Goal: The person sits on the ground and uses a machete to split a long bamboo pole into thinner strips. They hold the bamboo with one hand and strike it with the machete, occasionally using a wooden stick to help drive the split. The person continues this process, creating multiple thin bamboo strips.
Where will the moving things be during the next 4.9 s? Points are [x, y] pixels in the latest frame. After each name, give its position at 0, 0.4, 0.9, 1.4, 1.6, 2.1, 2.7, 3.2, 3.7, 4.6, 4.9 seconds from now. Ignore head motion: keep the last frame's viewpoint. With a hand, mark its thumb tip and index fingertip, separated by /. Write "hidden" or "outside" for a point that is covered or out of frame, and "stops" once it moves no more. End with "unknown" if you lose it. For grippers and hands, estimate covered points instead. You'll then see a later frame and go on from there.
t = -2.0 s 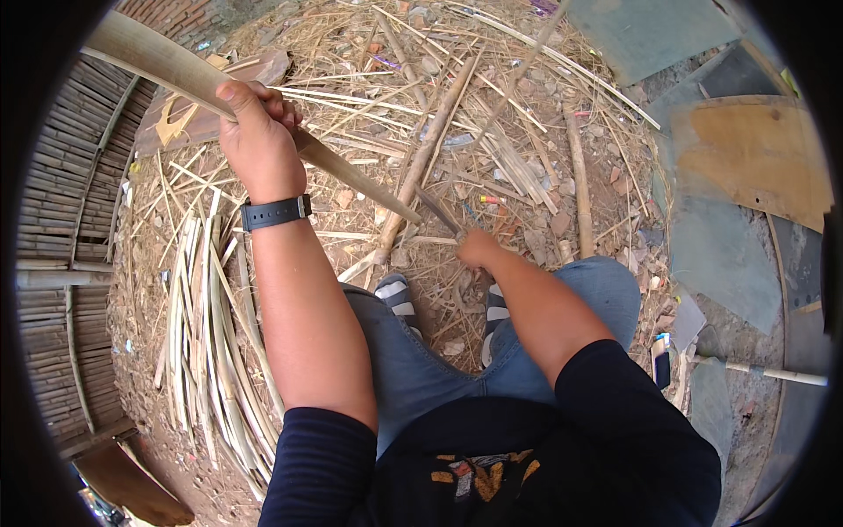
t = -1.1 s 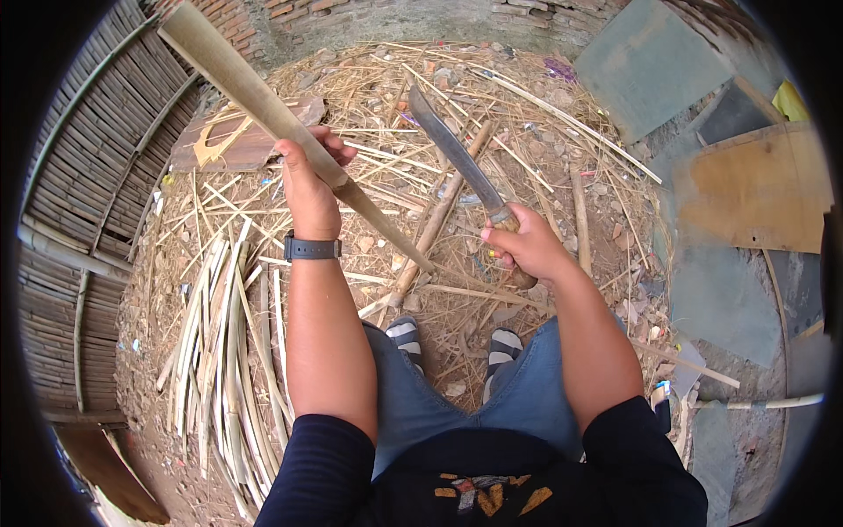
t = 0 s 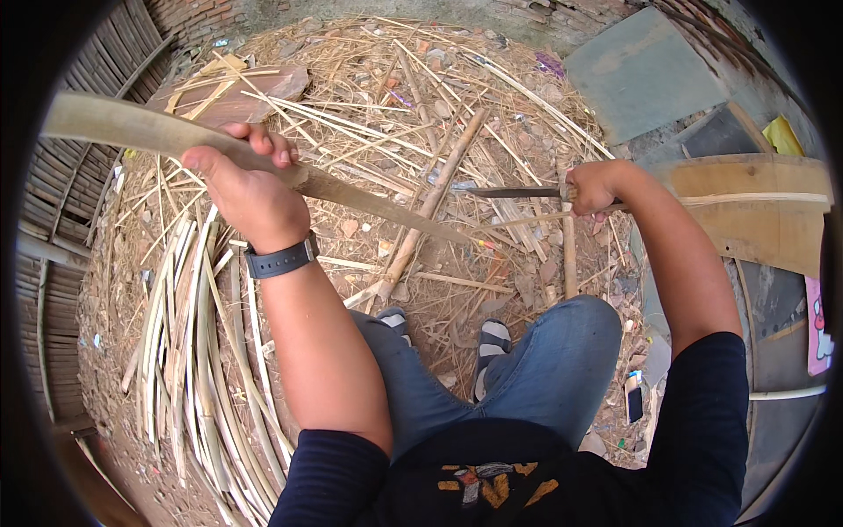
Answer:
wide split bamboo slat: [270, 171] [237, 203] [172, 277] [170, 261] [172, 259] [162, 238] [339, 164] [348, 179] [334, 189] stops
machete: [537, 192] [549, 191] [628, 142] [496, 162] [472, 259] [409, 196] [468, 185] [394, 229] [407, 229] [427, 235] [387, 225]
thin bamboo strip: [632, 207] [625, 220] [783, 307] hidden hidden hidden hidden hidden hidden hidden hidden
short round bamboo pole: [433, 200] [433, 200] [433, 200] [433, 200] [433, 200] [402, 170] [429, 139] stops
left hand: [178, 160]/[245, 129] [125, 216]/[174, 165] [45, 341]/[75, 247] [56, 350]/[85, 246] [56, 349]/[86, 241] [61, 377]/[74, 250] [252, 130]/[304, 110] [170, 111]/[265, 89] [146, 149]/[241, 113] [139, 159]/[234, 116] [136, 154]/[235, 113]
right hand: [579, 214]/[577, 209] [599, 223]/[596, 214] [659, 186]/[660, 176] [522, 190]/[533, 181] [502, 268]/[502, 262] [439, 235]/[440, 231] [473, 228]/[478, 223] [426, 291]/[437, 275] [421, 286]/[429, 270] [430, 285]/[437, 270] [414, 288]/[420, 272]

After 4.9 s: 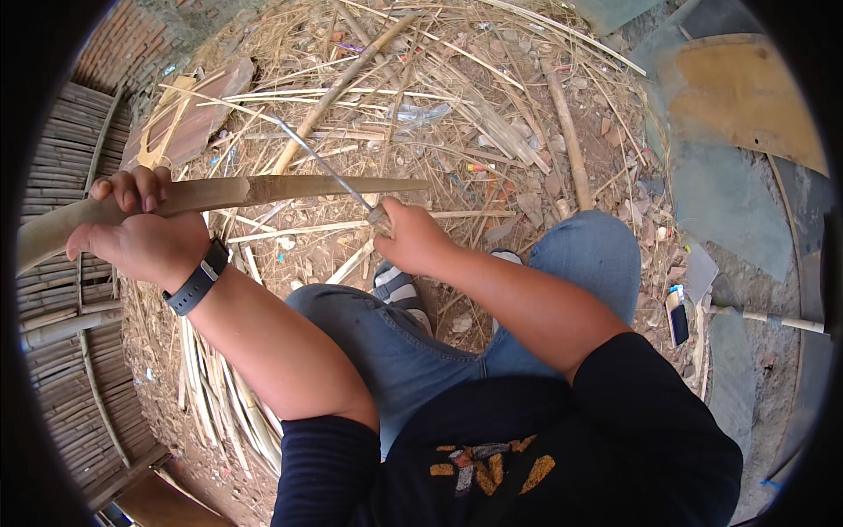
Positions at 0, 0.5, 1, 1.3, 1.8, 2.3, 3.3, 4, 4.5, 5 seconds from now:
wide split bamboo slat: [217, 194] [214, 200] [198, 199] [194, 207] [196, 205] [196, 203] [201, 198] [197, 201] [200, 194] [190, 199]
machete: [342, 182] [347, 191] [346, 181] [385, 192] [348, 190] [337, 191] [353, 184] [348, 179] [346, 177] [332, 179]
left hand: [60, 265]/[111, 183] [65, 263]/[110, 189] [65, 270]/[113, 189] [68, 279]/[111, 202] [66, 281]/[110, 200] [66, 278]/[111, 198] [67, 276]/[114, 193] stops
right hand: [387, 239]/[393, 220] [392, 244]/[396, 225] [389, 238]/[395, 218] [400, 239]/[407, 223] [390, 248]/[395, 224] [391, 239]/[394, 217] [372, 238]/[372, 229] [369, 226]/[379, 208] [370, 231]/[375, 224] [370, 233]/[374, 228]

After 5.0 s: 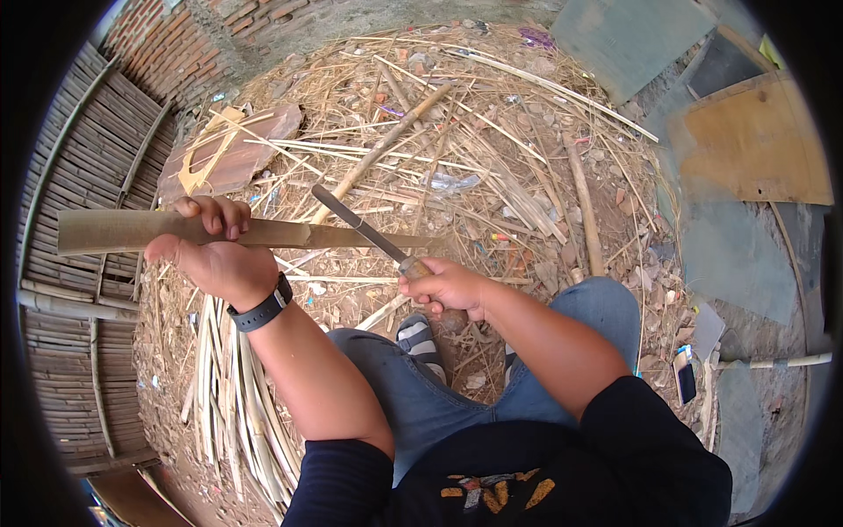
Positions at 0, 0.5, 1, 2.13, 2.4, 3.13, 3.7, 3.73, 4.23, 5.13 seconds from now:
wide split bamboo slat: [266, 233] [262, 234] [266, 231] [268, 231] [267, 230] [261, 233] [279, 222] [276, 223] [287, 219] [283, 220]
machete: [375, 237] [375, 236] [385, 233] [380, 234] [375, 232] [362, 240] [368, 229] [366, 229] [394, 224] [366, 218]
left hand: [140, 261]/[195, 206] [142, 262]/[198, 205] [146, 261]/[201, 204] [147, 259]/[201, 205] [146, 261]/[201, 204] [144, 262]/[196, 206] [161, 251]/[218, 200] [160, 251]/[217, 200] [168, 248]/[228, 194] [158, 246]/[216, 197]
right hand: [404, 288]/[407, 285] [403, 290]/[401, 284] [405, 291]/[407, 285] [405, 291]/[407, 282] [404, 294]/[405, 286] [397, 301]/[397, 292] [402, 293]/[402, 282] [402, 295]/[401, 284] [410, 279]/[414, 270] [406, 276]/[411, 267]

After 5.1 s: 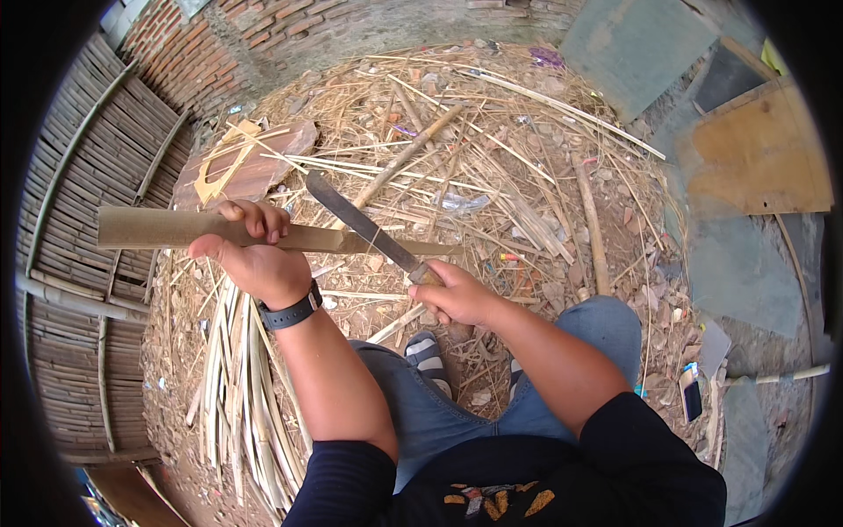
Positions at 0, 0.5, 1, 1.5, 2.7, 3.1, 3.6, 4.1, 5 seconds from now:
wide split bamboo slat: [299, 237] [277, 264] [294, 251] [292, 254] [281, 257] stops
machete: [377, 237] [382, 273] [395, 260] [406, 260] [448, 275] [453, 278] [459, 287] [444, 277] [425, 271]
left hand: [181, 254]/[236, 213] [133, 280]/[195, 227] [168, 252]/[220, 218] [153, 270]/[213, 225] [152, 278]/[206, 231] [155, 273]/[208, 227] [155, 274]/[208, 226] [151, 278]/[203, 229] [153, 270]/[205, 224]
right hand: [413, 293]/[418, 285] [401, 314]/[416, 292] [420, 310]/[431, 292] [423, 310]/[432, 298] [449, 316]/[455, 302] [459, 322]/[467, 312] [469, 332]/[472, 322] [453, 324]/[458, 318] [434, 314]/[441, 306]

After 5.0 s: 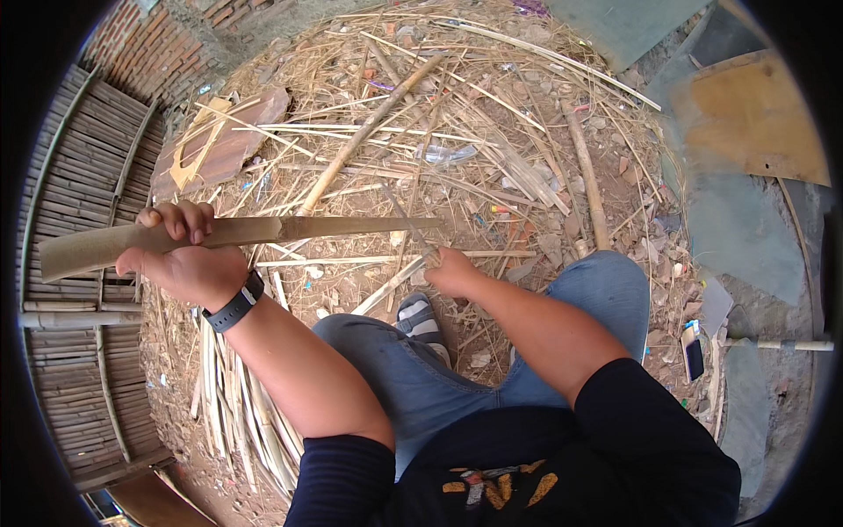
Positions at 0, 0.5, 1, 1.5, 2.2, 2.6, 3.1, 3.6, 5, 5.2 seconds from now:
machete: [414, 229] [389, 223] [372, 221] [372, 219] [403, 221] [389, 217] [379, 217] [383, 214] [374, 216] [392, 216]
right hand: [426, 275]/[434, 265] [414, 277]/[419, 262] [407, 282]/[413, 263] [408, 278]/[412, 261] [419, 274]/[425, 261] [412, 275]/[418, 260] [411, 274]/[415, 256] [414, 272]/[418, 256] [408, 275]/[411, 257] [416, 270]/[420, 254]

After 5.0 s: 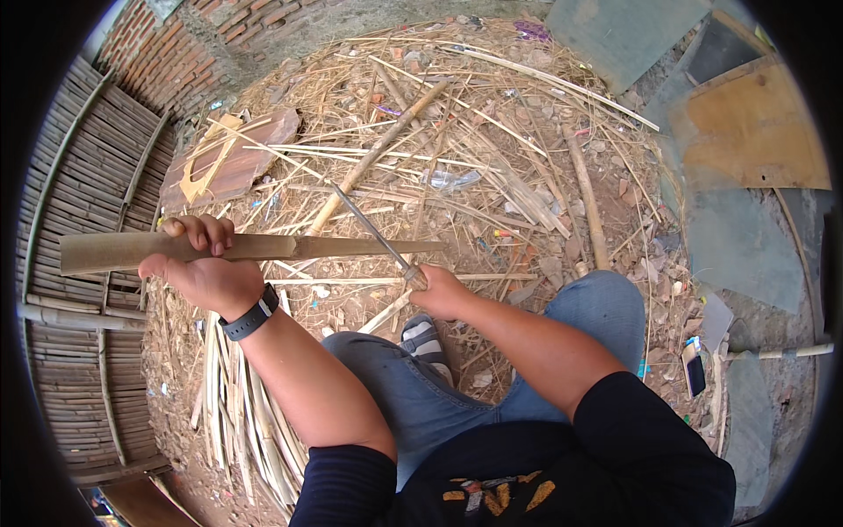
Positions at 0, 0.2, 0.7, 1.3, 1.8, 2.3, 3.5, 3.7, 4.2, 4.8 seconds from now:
machete: [381, 238] [399, 239] [384, 239] [398, 240] [397, 240] [398, 239] [396, 241] [378, 239] [376, 242] [364, 238]

